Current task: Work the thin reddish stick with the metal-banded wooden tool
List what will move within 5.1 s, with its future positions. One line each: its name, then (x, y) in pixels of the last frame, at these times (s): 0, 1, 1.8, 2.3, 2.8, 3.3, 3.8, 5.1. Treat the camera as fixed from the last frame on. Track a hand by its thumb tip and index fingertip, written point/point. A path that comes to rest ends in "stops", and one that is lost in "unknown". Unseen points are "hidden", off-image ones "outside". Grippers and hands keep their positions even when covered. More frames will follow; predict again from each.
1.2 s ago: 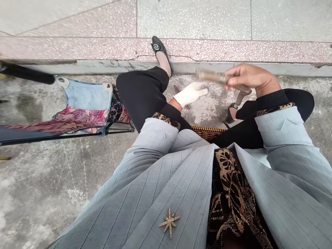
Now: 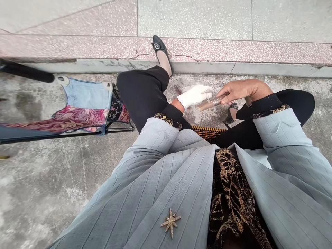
metal-banded wooden-handled tool: (218, 102) (219, 82) (218, 97) (224, 67) (218, 96) (223, 77) (219, 94) (219, 103)
right hand: (220, 106)/(220, 106) (216, 87)/(222, 89) (220, 101)/(221, 101) (221, 70)/(226, 77) (222, 99)/(225, 100) (220, 85)/(222, 87) (223, 97)/(226, 96) (222, 107)/(224, 107)

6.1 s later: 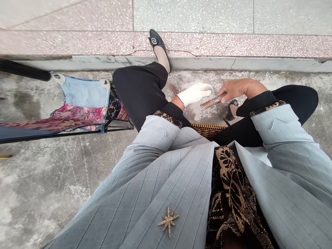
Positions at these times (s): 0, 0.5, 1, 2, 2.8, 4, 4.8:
metal-banded wooden-handled tool: (221, 86) (222, 77) (220, 77) (217, 78) (223, 80) (224, 68) (221, 96)
thin reddish stick: (174, 91) (173, 91) (174, 92) (171, 97) hidden hidden (187, 112)
left hand: (212, 94)/(211, 96) (216, 92)/(212, 96) (212, 95)/(211, 98) (212, 93)/(210, 97) (214, 85)/(215, 88) (216, 93)/(215, 96) (207, 89)/(211, 91)

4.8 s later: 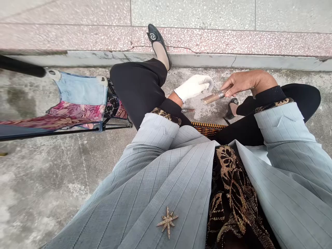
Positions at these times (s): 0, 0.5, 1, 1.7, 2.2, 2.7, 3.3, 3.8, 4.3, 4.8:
metal-banded wooden-handled tool: (222, 94) (222, 64) (221, 93) (220, 69) (219, 98) (221, 70) (221, 83) (221, 93) (220, 65) (219, 98)
left hand: (207, 86)/(211, 89) (213, 91)/(214, 95) (208, 89)/(212, 91) (215, 94)/(214, 98) (209, 95)/(208, 98) (213, 93)/(214, 96) (209, 95)/(211, 97) (214, 88)/(214, 91) (215, 87)/(210, 94) (211, 93)/(211, 97)
right hand: (223, 99)/(222, 98) (218, 69)/(223, 72) (221, 96)/(223, 94) (219, 75)/(221, 76) (221, 102)/(224, 102) (219, 76)/(219, 76) unknown

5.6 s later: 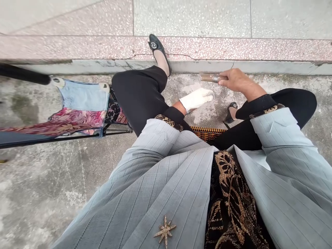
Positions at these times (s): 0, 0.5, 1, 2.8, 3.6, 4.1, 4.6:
metal-banded wooden-handled tool: (216, 79) (215, 92) (214, 83) (214, 80) (214, 99) (213, 83) (219, 74)
left hand: (212, 97)/(209, 101) (207, 93)/(206, 96) unknown
right hand: (218, 83)/(219, 83) (217, 98)/(214, 98) (218, 88)/(218, 89) (215, 85)/(213, 84) (216, 104)/(218, 104) (217, 88)/(218, 88) (219, 82)/(223, 85)

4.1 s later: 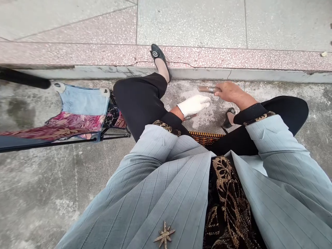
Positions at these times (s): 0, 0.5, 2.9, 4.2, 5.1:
metal-banded wooden-handled tool: (212, 90) (217, 83) (209, 91) (214, 91) (215, 86)
left hand: (208, 104)/(206, 108) (207, 99)/(207, 103) (203, 101)/(202, 104) (202, 96)/(203, 98) (205, 97)/(203, 102)

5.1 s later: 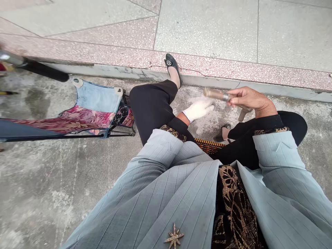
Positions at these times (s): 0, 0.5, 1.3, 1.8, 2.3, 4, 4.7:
metal-banded wooden-handled tool: (226, 98) (220, 100) (221, 99) (217, 120) (226, 87) (218, 108) (217, 106)
left hand: (214, 106)/(212, 110) (213, 112)/(212, 112) (214, 112)/(213, 114) (211, 115)/(211, 116) (214, 115)/(215, 116) (212, 105)/(210, 110) (213, 116)/(211, 114)
right hand: (227, 104)/(223, 102) (224, 104)/(223, 102) (223, 105)/(220, 104) (222, 122)/(221, 123) (225, 93)/(226, 93) (220, 114)/(218, 113) (221, 110)/(222, 109)

